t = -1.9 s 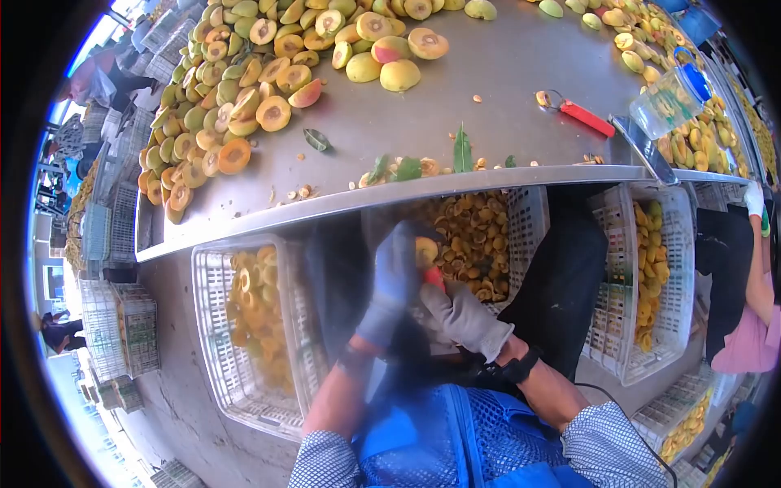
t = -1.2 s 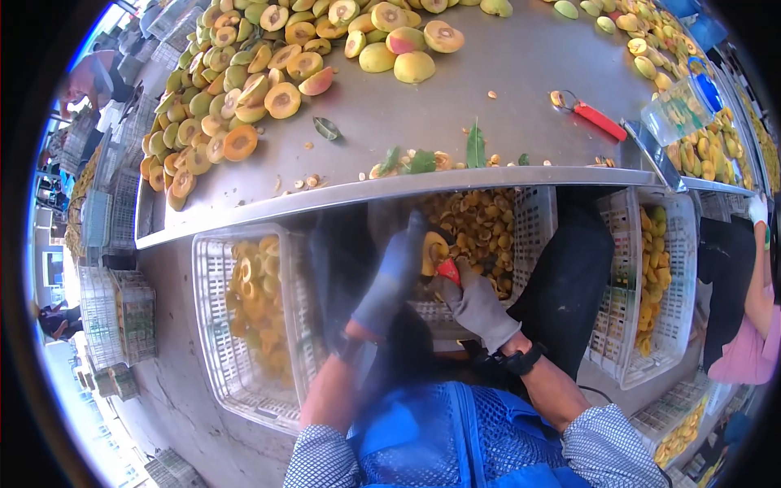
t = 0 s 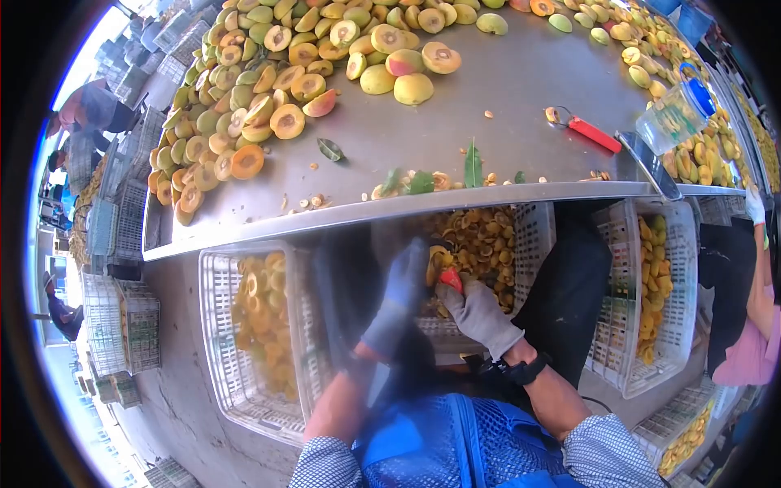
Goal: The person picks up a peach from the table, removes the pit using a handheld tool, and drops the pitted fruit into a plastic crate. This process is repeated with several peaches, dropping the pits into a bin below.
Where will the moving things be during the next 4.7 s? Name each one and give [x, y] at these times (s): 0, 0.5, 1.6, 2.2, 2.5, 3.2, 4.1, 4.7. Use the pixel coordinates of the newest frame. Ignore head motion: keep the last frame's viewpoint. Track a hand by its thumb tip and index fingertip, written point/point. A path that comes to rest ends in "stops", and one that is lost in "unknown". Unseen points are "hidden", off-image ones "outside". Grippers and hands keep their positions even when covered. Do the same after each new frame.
red-handled pitting tool: [450, 278] [442, 290] [431, 294] [437, 298] [432, 297] [429, 308] [434, 310] [462, 279]
yellow-green peach half: [438, 262] [439, 269] [423, 274] [427, 266] [426, 274] [428, 272] [441, 273] [338, 281]
left hand: [417, 240]/[438, 251] [439, 244]/[436, 260] [418, 246]/[438, 259] [402, 248]/[428, 246] [412, 252]/[432, 256] [450, 262]/[445, 267] [425, 238]/[443, 241] [301, 251]/[334, 255]
right hand: [442, 287]/[444, 286] [433, 303]/[435, 296] [422, 306]/[415, 322] [444, 294]/[430, 324] [430, 303]/[424, 321] [427, 314]/[430, 337] [424, 320]/[430, 331] [468, 279]/[456, 304]

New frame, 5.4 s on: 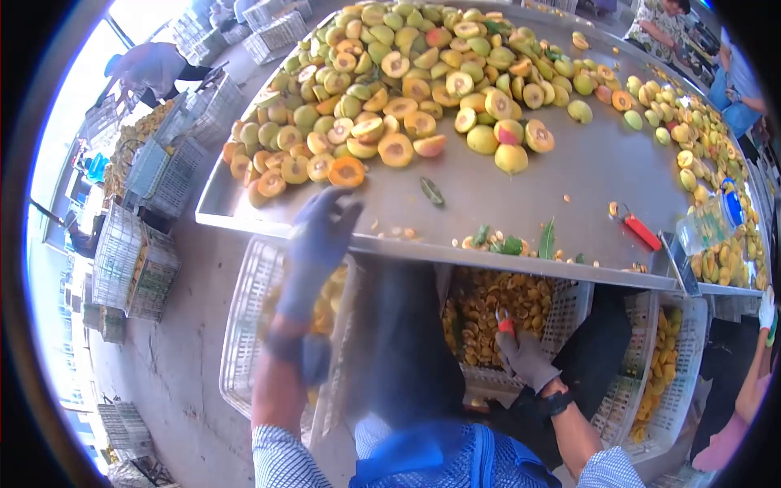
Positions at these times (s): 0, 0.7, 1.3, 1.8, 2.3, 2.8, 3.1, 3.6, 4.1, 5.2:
red-handled pitting tool: [505, 325] [509, 318] [488, 319] [484, 329] [479, 339] [478, 349] [490, 353] [518, 329] [500, 332] [484, 318]
yellow peach half: [395, 150] [423, 230] [478, 297] [485, 308] [485, 323] [483, 332] [496, 330] hidden hidden hidden
deep orange peach half: [347, 173] [347, 173] [347, 173] [347, 173] [347, 173] [347, 173] [347, 173] [347, 173] [362, 180] [481, 292]
left hand: [355, 210]/[346, 197] [431, 230]/[423, 207] [461, 281]/[481, 279] [483, 289]/[490, 291] [496, 306]/[495, 308] [498, 318]/[494, 320] [503, 307]/[510, 323] [354, 286]/[347, 289] [363, 179]/[344, 165] [467, 276]/[472, 270]
right hand: [500, 341]/[502, 344] [504, 330]/[499, 336] [480, 329]/[483, 323] [474, 335]/[469, 338] [480, 341]/[471, 369] [488, 346]/[476, 374] [502, 352]/[486, 384] [524, 329]/[504, 348] [494, 342]/[487, 358] [473, 327]/[471, 315]

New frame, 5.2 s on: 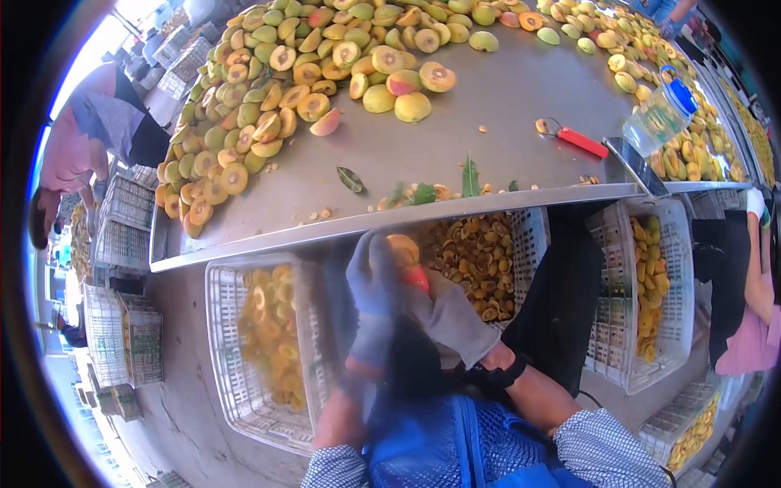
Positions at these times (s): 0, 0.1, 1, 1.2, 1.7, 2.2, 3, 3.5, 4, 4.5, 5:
red-handled pitting tool: [416, 277] [414, 284] [420, 292] [413, 294] [436, 293] [458, 286] [455, 253] [435, 270] [433, 282] [431, 289] [427, 298]
deep orange peach half: [402, 251] [402, 257] [415, 270] [401, 280] [416, 273] [386, 272] hidden hidden hidden hidden hidden
pink-blushed peach half: [326, 122] [326, 122] [326, 122] [326, 122] [326, 122] [326, 122] [352, 165] [409, 259] [419, 263] [423, 267] [420, 270]
left hand: [380, 238]/[389, 231] [380, 239]/[391, 234] [407, 252]/[409, 247] [396, 259]/[400, 256] [407, 246]/[416, 253] [340, 244]/[383, 249] [349, 184]/[348, 148] [385, 252]/[402, 228] [400, 247]/[416, 241] [414, 245]/[434, 253] [438, 256]/[434, 259]
right hand: [403, 290]/[405, 278] [402, 296]/[403, 284] [404, 310]/[408, 322] [410, 306]/[409, 329] [444, 300]/[436, 337] [469, 290]/[444, 305] [449, 264]/[440, 281] [425, 284]/[419, 278] [422, 299]/[426, 289] [425, 299]/[417, 310] [416, 311]/[422, 321]

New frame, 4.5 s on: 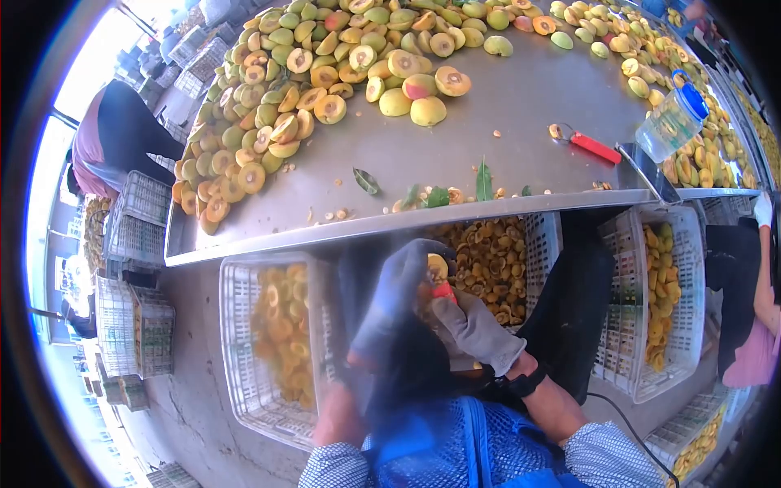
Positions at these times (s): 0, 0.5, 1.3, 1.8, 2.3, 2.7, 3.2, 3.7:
red-handled pitting tool: [443, 290] [438, 300] [450, 310] [466, 319] [461, 277] [464, 278] [447, 258] [451, 279]
pink-blushed peach half: [436, 268] [433, 272] [455, 280] [372, 285] hidden hidden hidden hidden
yellow peach half: [394, 102] [394, 102] [394, 102] [394, 102] [394, 102] [391, 113] [417, 238] [443, 254]
left hand: [427, 247]/[446, 255] [450, 258]/[447, 261] [440, 246]/[470, 272] [346, 258]/[372, 265] [377, 121]/[363, 100] [403, 120]/[386, 105] [381, 213]/[413, 203] [434, 228]/[435, 226]
right hand: [436, 300]/[428, 311] [427, 312]/[433, 322] [462, 304]/[452, 342] [482, 321]/[474, 325] [465, 282]/[458, 308] [456, 290]/[457, 308] [436, 274]/[444, 266] [439, 291]/[440, 286]

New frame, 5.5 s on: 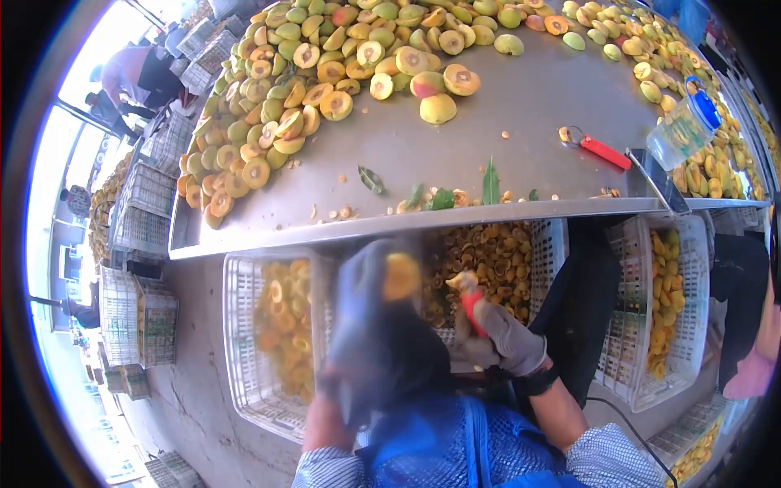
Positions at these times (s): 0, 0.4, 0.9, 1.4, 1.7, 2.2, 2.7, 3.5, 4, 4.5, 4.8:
red-handled pitting tool: [471, 304] [480, 279] [498, 274] [465, 262] [461, 277] [461, 290] [498, 291] [486, 259] [468, 285] stops
yellow peach half: [438, 109] [438, 109] [421, 136] [450, 232] [453, 243] [461, 258] [362, 284] hidden hidden hidden hidden
red-blushed peach half: [427, 85] [427, 85] [427, 85] [427, 85] [427, 85] [427, 85] [427, 85] [406, 157] [431, 258] [458, 258] [465, 262]
left hand: [386, 257]/[397, 254] [404, 139]/[390, 114] [407, 130]/[416, 113] [431, 214]/[440, 204] [454, 219]/[467, 222] [473, 238]/[477, 243] [344, 264]/[365, 266] [416, 160]/[409, 141] [403, 231]/[436, 219] [452, 233]/[466, 240] [462, 239]/[473, 244]
right hand: [492, 304]/[472, 338] [481, 283]/[469, 309] [489, 285]/[483, 303] [451, 275]/[454, 266] [442, 288]/[443, 298] [457, 300]/[455, 322] [510, 283]/[493, 306] [482, 270]/[472, 285] [456, 300]/[461, 293] [453, 292]/[459, 285] [456, 299]/[452, 324]

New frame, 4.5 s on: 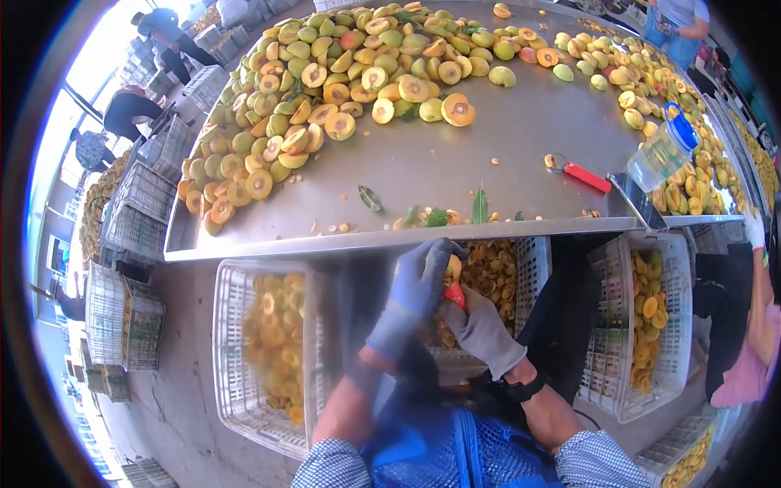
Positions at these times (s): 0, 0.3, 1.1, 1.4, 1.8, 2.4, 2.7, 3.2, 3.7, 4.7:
red-handled pitting tool: [453, 294] [453, 296] [471, 287] [475, 296] [492, 274] [466, 277] [467, 281] [463, 292] [457, 296] [453, 316]
pale orange peach half: [458, 110] [458, 110] [458, 110] [463, 111] [451, 152] [458, 250] [468, 252] [466, 266] [461, 269] [465, 288]
left hand: [445, 246]/[458, 254] [454, 253]/[463, 258] [347, 200]/[337, 187] [461, 109]/[450, 86] [457, 150]/[443, 130] [447, 224]/[462, 217] [452, 227]/[462, 226] [462, 239]/[475, 243] [470, 250]/[473, 250] [451, 263]/[480, 274]
right hand: [445, 302]/[450, 296] [447, 307]/[443, 332] [472, 292]/[462, 318] [469, 300]/[466, 321] [485, 280]/[479, 291] [454, 289]/[456, 274] [454, 284]/[453, 285] [450, 304]/[443, 312] [446, 303]/[436, 330] [459, 310]/[456, 328]

